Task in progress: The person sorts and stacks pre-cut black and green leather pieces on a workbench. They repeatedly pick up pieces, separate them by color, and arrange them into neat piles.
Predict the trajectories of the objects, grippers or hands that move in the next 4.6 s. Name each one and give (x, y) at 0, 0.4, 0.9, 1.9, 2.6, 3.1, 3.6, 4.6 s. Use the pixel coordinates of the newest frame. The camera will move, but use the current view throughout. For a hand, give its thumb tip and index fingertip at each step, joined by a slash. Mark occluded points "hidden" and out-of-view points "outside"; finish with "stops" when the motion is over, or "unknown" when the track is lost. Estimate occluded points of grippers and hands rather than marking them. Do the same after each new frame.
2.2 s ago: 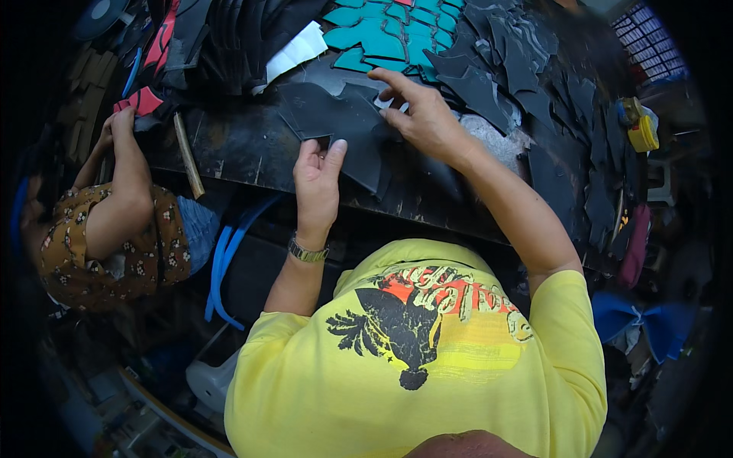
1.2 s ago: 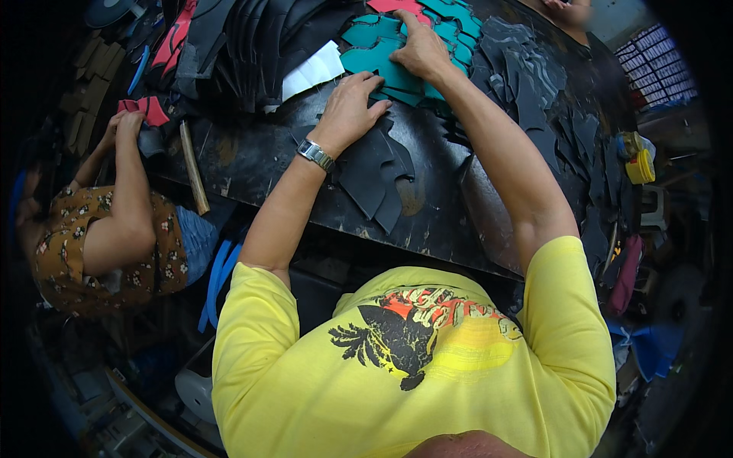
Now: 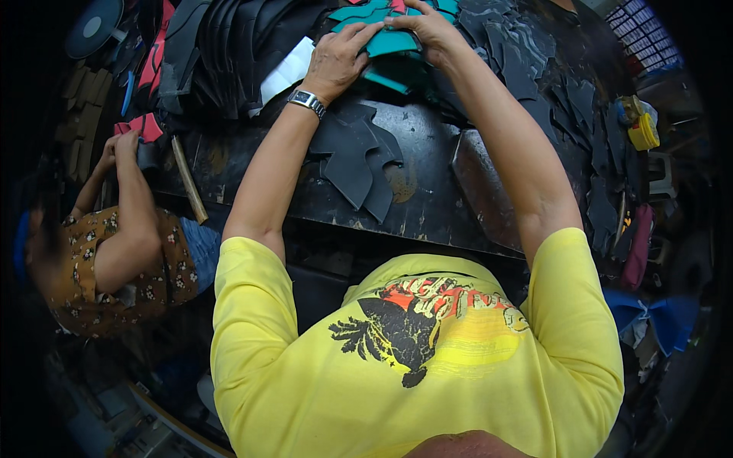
green-and-black notched leather piece: (387, 41) (390, 36) (389, 23) (342, 62) (401, 124) (402, 130) (378, 146) (361, 173)
green-and-black winged leather piece: hidden hidden (389, 20) (394, 21) (452, 97) (446, 96) (436, 116) (395, 164)
green-and-black pointed leather piece: hidden hidden hidden hidden (393, 65) (393, 65) (393, 65) (408, 76)
left hand: (366, 55)/(379, 24) (376, 43)/(382, 24) (374, 23)/(376, 8) (354, 47)/(351, 43) (426, 123)/(420, 107) (415, 120)/(421, 115) (361, 134)/(383, 128) (410, 101)/(404, 59)
right hand: (387, 27)/outside (401, 22)/outside (408, 22)/(406, 16) (456, 26)/(446, 12) (490, 103)/(489, 73) (487, 109)/(494, 72) (483, 129)/(495, 92) (436, 86)/(437, 33)

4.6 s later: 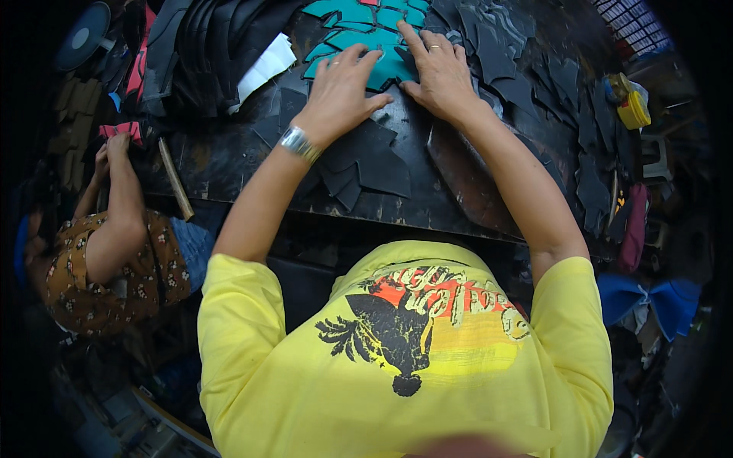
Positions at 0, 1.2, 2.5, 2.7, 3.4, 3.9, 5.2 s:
green-and-black pointed leather piece: (380, 66) (389, 104) (363, 152) (363, 152) (363, 152) hidden hidden
small stack of green-and-black leather pieces: (395, 25) (395, 25) (363, 44) (359, 47) (398, 11) (418, 101) (418, 123)
left hand: (384, 91)/(375, 50) (389, 133)/(393, 99) (341, 53)/(315, 16) (337, 38)/(320, 18) (314, 15)/(309, 22) (383, 76)/(385, 67) (390, 137)/(401, 120)
right hand: (410, 75)/(406, 21) (425, 104)/(434, 59) (350, 77)/(341, 24) (357, 69)/(336, 20) (391, 13)/outside (419, 96)/(409, 86) (430, 124)/(448, 91)

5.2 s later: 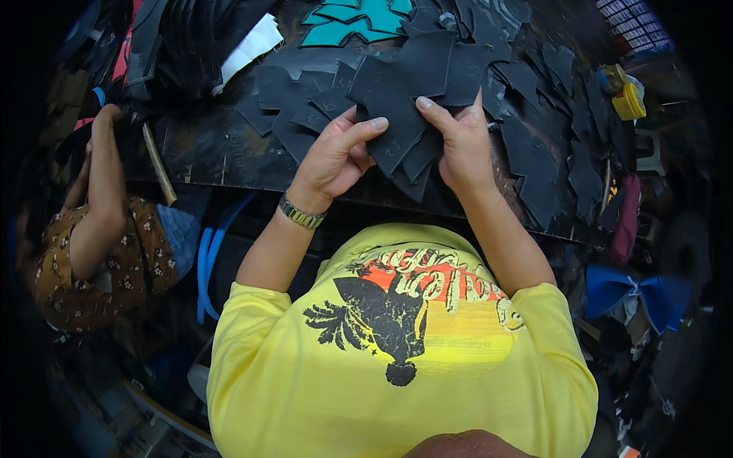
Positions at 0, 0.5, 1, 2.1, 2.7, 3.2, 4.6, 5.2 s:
small stack of green-and-black leather pieces: (407, 101) (393, 105) (387, 122) (312, 106) (305, 110) (308, 106) (373, 97) (364, 105)
black winged leather piece: hidden hidden (400, 104) (396, 113) (379, 91) (385, 124) (543, 137) (539, 140)
left hand: (377, 115)/(389, 98) (382, 121)/(392, 98) (354, 110)/(401, 103) (272, 98)/(319, 87) (275, 97)/(328, 92) (255, 92)/(328, 92) (362, 125)/(368, 100) (374, 3)/outside
right hand: (419, 102)/(438, 70) (450, 86)/(504, 44) (431, 82)/(445, 44) (427, 98)/(446, 54) (425, 76)/(444, 34) (405, 84)/(432, 32) (565, 156)/(585, 131) (577, 177)/(598, 140)

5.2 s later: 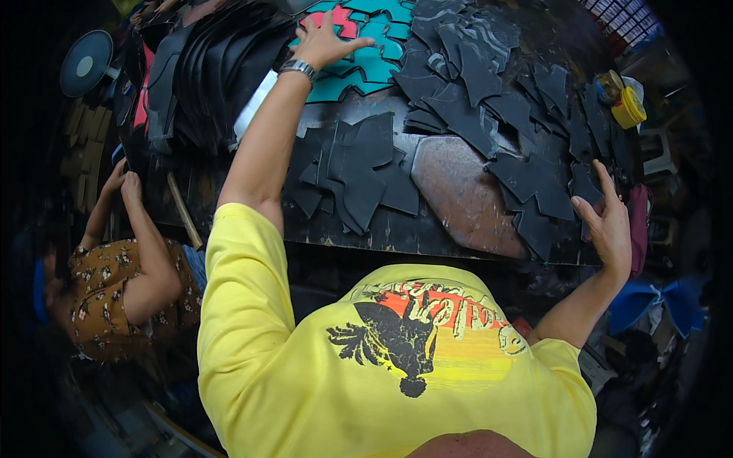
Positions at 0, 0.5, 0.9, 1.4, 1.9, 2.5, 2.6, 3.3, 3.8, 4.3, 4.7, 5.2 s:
large bunch of green-and-black leather pieces: (369, 46) (369, 46) (369, 46) (344, 43) (349, 37) (419, 147) (416, 157) (464, 195) (472, 216) (283, 143) (309, 173) (347, 192)
black winged leather piece: hidden hidden hidden hidden hidden hidden hidden (460, 155) (479, 167) (512, 147) (535, 185) (535, 185)
left hand: (368, 49)/(330, 12) (342, 27)/(338, 28) (311, 16)/(306, 13) (300, 22)/(300, 15) outside (390, 141)/(405, 116) (382, 141)/(411, 122) (424, 170)/(441, 159) (430, 178)/(442, 161) (244, 159)/(259, 140) (270, 178)/(274, 151) (318, 173)/(328, 150)
right hand: (575, 204)/(595, 161) (538, 195)/(547, 143) (487, 169)/(491, 99) (361, 63)/(367, 2) (354, 25)/outside (425, 119)/(442, 25) (403, 159)/(420, 66) (513, 137)/(526, 87) (538, 159)/(557, 113) (566, 157)/(572, 134) (413, 156)/(412, 117) (411, 140)/(416, 98)

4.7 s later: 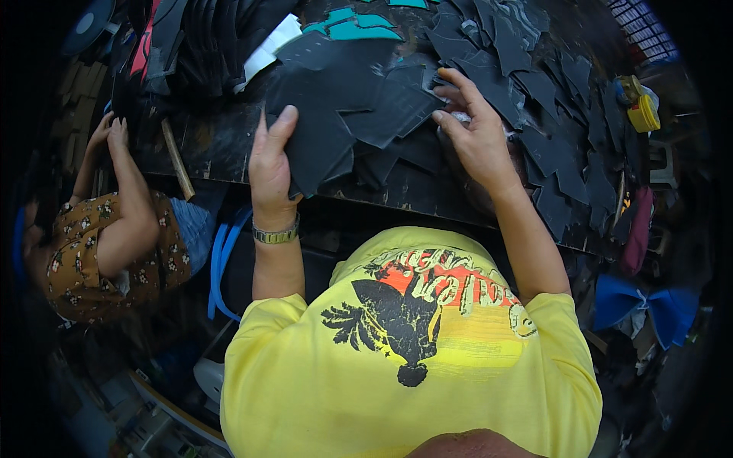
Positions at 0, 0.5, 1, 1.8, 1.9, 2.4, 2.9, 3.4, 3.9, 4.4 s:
large bunch of green-and-black leather pieces: (338, 103) (380, 129) (363, 119) (343, 97) (348, 98) (361, 100) (387, 121) (402, 127) (407, 136) (450, 154)
black winged leather piece: hidden (386, 123) (402, 124) (630, 148) (631, 160) (632, 164) (595, 131) (592, 132) (592, 132) hidden
broad black notched leather piece: hidden hidden hidden hidden hidden hidden (407, 85) (419, 96) (424, 104) (465, 122)
left hand: (284, 112)/(291, 86) (339, 113)/(350, 94) (336, 112)/(345, 92) (272, 112)/(305, 95) (274, 109)/(308, 92) (305, 107)/(323, 88) (338, 119)/(349, 98) (366, 125)/(374, 101) (376, 131)/(380, 103) (419, 142)/(425, 109)
right hand: (440, 112)/(444, 73) (446, 92)/(453, 53) (469, 111)/(490, 75) (642, 196)/(653, 197) (643, 209)/(653, 210) (642, 196)/(654, 198) (619, 157)/(632, 156) (617, 158)/(633, 158) (618, 157)/(638, 158) (553, 131)/(558, 93)

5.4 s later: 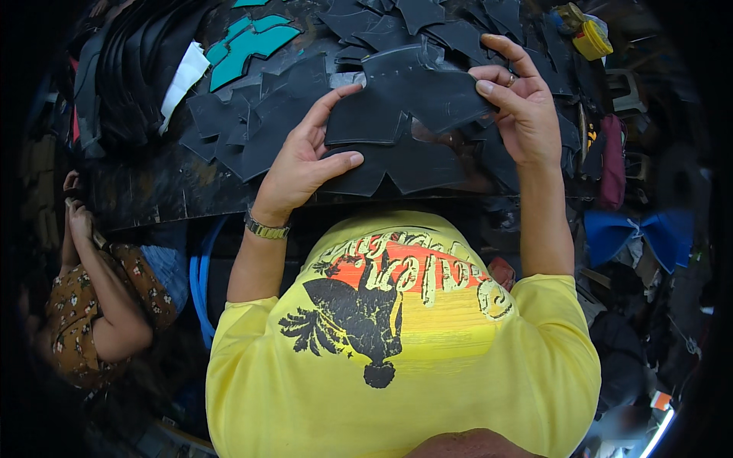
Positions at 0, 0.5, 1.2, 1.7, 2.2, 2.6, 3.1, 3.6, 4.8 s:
large bunch of green-and-black leather pieces: (384, 155) (388, 142) (386, 131) (397, 117) (297, 101) (298, 90) (298, 90) hidden hidden
broad black notched leather piece: (407, 97) (540, 37) (551, 65) hidden hidden hidden hidden hidden hidden
fanned stack of green-and-black leather pieces: (247, 48) (247, 48) (247, 48) (247, 48) (247, 48) (243, 48) (259, 34) (284, 64) (350, 106)
left hand: (365, 162)/(357, 89) (345, 152)/(343, 91) (344, 128)/(347, 85) (351, 139)/(345, 93) (309, 159)/(306, 132) (310, 143)/(309, 118) (311, 133)/(307, 102) (269, 100)/(292, 89) (335, 125)/(351, 99)
right hand: (479, 86)/(482, 39) (596, 82)/(604, 63) (552, 76)/(570, 51) (455, 111)/(450, 61) (339, 100)/(317, 59) (261, 50)/(255, 12) (275, 16)/outside (308, 150)/(266, 111) (414, 52)/(418, 15)

